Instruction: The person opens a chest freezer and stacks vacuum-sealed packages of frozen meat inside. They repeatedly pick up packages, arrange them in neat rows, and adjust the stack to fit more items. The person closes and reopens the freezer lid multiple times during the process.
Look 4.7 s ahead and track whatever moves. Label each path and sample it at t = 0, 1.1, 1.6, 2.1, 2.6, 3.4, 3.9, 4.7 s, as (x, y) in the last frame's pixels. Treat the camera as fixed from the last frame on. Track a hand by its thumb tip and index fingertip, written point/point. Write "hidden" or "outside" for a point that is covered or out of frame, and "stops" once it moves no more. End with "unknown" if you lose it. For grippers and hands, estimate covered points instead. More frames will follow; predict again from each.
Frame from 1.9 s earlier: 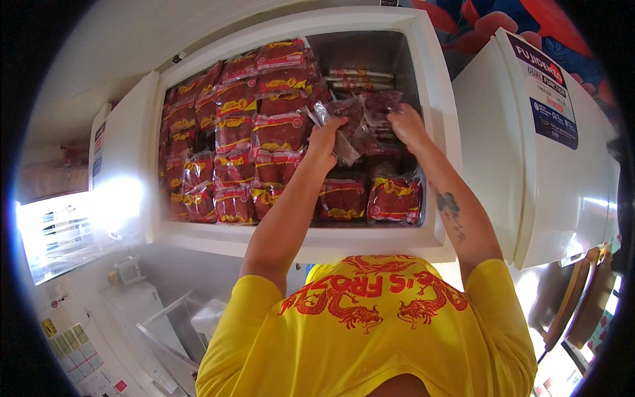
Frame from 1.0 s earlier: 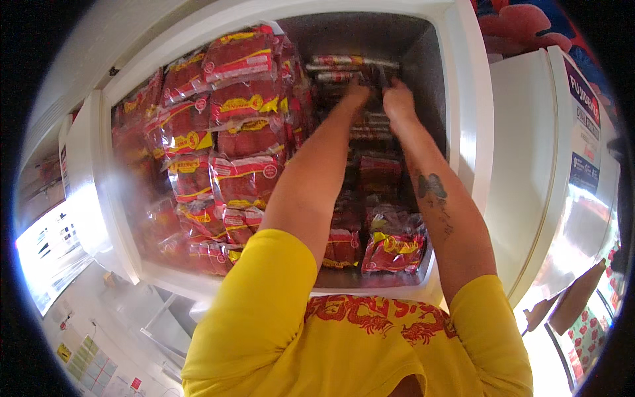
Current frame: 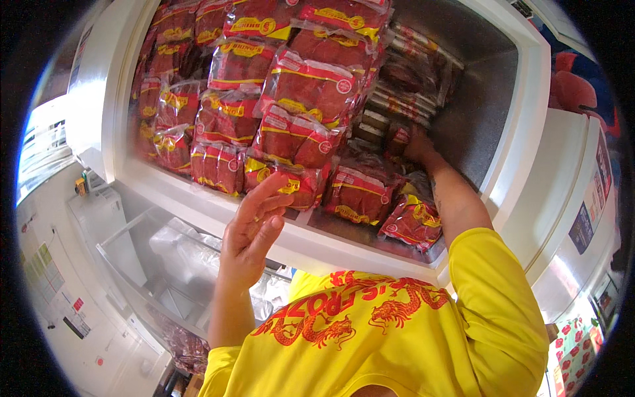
red and yellow meat pack: (399, 142) (401, 147) (419, 116) (359, 194) (364, 209) (366, 203) (371, 203) (368, 192)
left hand: (281, 217)/(275, 176) (272, 212)/(261, 192) (274, 209)/(262, 190) (320, 215)/(316, 189) (349, 224)/(357, 171) (374, 233)/(370, 174) (382, 232)/(379, 183) (379, 238)/(380, 194)
right hand: (397, 142)/(403, 120) (415, 150)/(412, 138) (434, 117)/(423, 113) (358, 209)/(355, 160) (357, 200)/(352, 161) (405, 124)/(405, 111) (403, 145)/(405, 126) (413, 144)/(409, 127)

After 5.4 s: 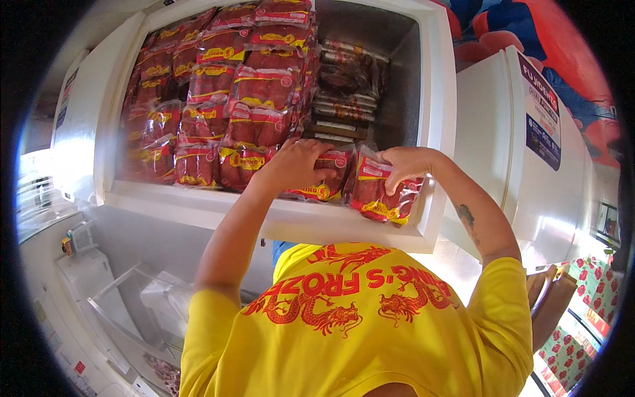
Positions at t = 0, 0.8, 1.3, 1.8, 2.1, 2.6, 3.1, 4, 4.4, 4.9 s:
red and yellow meat pack: (385, 188) (380, 180) (378, 180) (379, 180) (380, 182) (378, 185) (378, 185) (393, 162) (375, 111) (359, 153)
left hand: (332, 175)/(328, 144) (326, 185)/(324, 144) (326, 186)/(324, 145) (337, 184)/(329, 131) (334, 176)/(321, 122) (309, 159)/(299, 122) (338, 146)/(338, 132) (367, 172)/(366, 172) (376, 181)/(368, 176) (373, 189)/(359, 188)
right hand: (391, 195)/(373, 168) (398, 207)/(361, 149) (378, 200)/(358, 148) (363, 191)/(356, 162) (349, 172)/(347, 137) (336, 165)/(333, 154) (344, 181)/(337, 151) (397, 167)/(376, 145) (374, 107)/(370, 110) (350, 148)/(350, 137)

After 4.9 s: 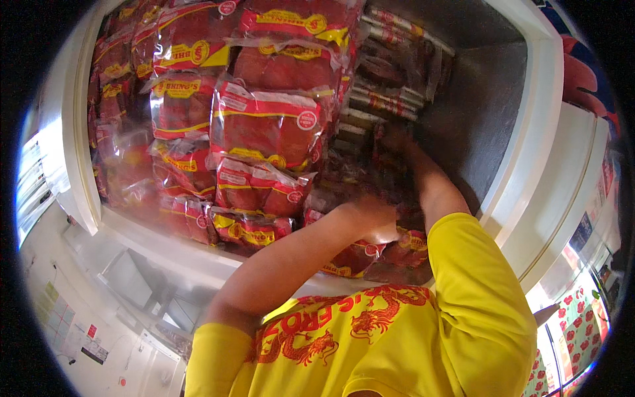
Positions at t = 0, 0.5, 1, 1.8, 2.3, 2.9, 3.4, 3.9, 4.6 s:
wide scuffed white freezer lid: hidden hidden hidden hidden hidden (201, 101) (268, 68) (303, 43) (303, 43)
left hand: (401, 241)/(386, 223) (416, 210)/(402, 188) (304, 260)/(302, 218) (261, 315)/(240, 289) (138, 390)/outside (165, 325)/(167, 328) (212, 261)/(218, 258) (315, 334)/(321, 336) (482, 338)/(491, 334)
right hand: (381, 142)/(383, 127) (383, 109)/(384, 91) (459, 142)/(452, 104) unknown

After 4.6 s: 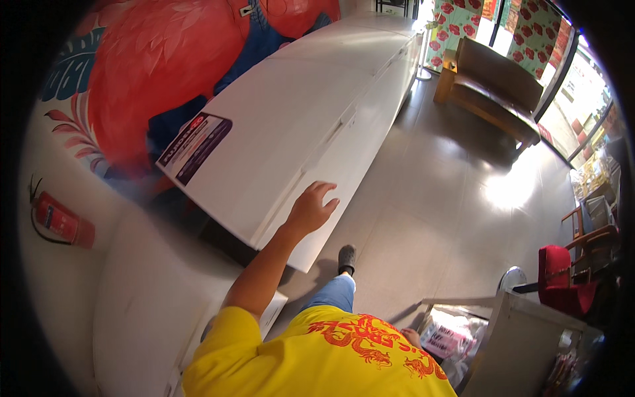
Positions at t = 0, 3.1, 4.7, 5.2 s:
plain white freezer lid: (342, 65) hidden hidden (296, 16)

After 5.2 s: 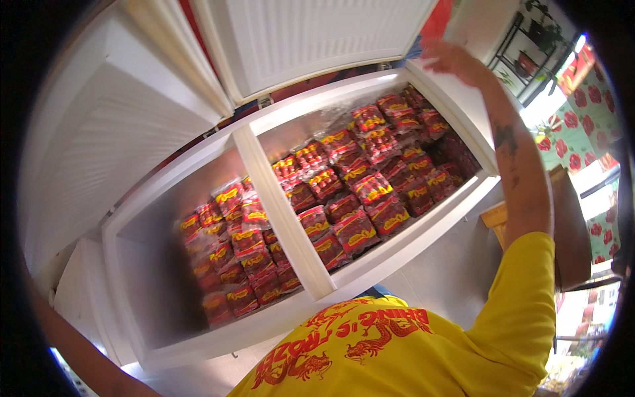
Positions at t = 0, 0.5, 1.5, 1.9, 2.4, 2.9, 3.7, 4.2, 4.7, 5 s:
white freezer lid with brand sticker: hidden (130, 135) (188, 105) (188, 105) (188, 105) (188, 105) (188, 105) (188, 105) hidden hidden
glossy white freezer lid: (461, 104) (461, 104) (461, 104) (461, 104) (461, 104) (464, 117) hidden hidden (465, 51) (505, 73)
red and yellow sausage pack: (406, 122) (406, 122) (410, 158) (401, 200) (390, 211) (433, 203) (443, 168) (442, 170) (452, 184) (442, 181)
right hand: (434, 55)/(421, 45) (411, 136)/(411, 133) (411, 164)/(402, 157) (409, 202)/(392, 194) (523, 167)/(522, 169) (519, 153)/(511, 156) unknown

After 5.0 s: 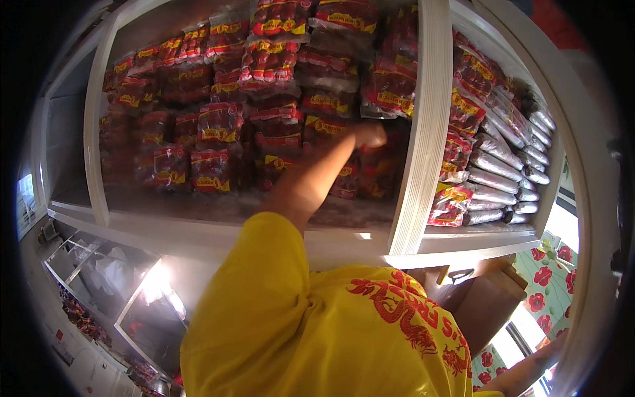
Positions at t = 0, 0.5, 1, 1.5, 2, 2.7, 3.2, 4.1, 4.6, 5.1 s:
glossy white freezer lid: (590, 169) (533, 165) (501, 140) (506, 132) (500, 133) (504, 133) (503, 119) stops
red and yellow sausage pack: (377, 164) hidden hidden hidden hidden hidden hidden hidden hidden (371, 132)
left hand: (385, 142)/(382, 144) (384, 134)/(380, 130) (380, 136)/(376, 132) (386, 145)/(384, 141) (415, 114)/(416, 114) (385, 135)/(385, 132) (398, 120)/(399, 118) (412, 127)/(412, 110) (391, 137)/(394, 131) (323, 64)/(329, 68)
right hand: (589, 299)/(587, 293) (543, 294)/(538, 292) (498, 274)/(494, 271) (499, 273)/(493, 268) (499, 263)/(494, 257) (499, 259)/(494, 252) (530, 254)/(531, 249) (382, 88)/(433, 62) (384, 91)/(429, 58) (377, 87)/(428, 57)

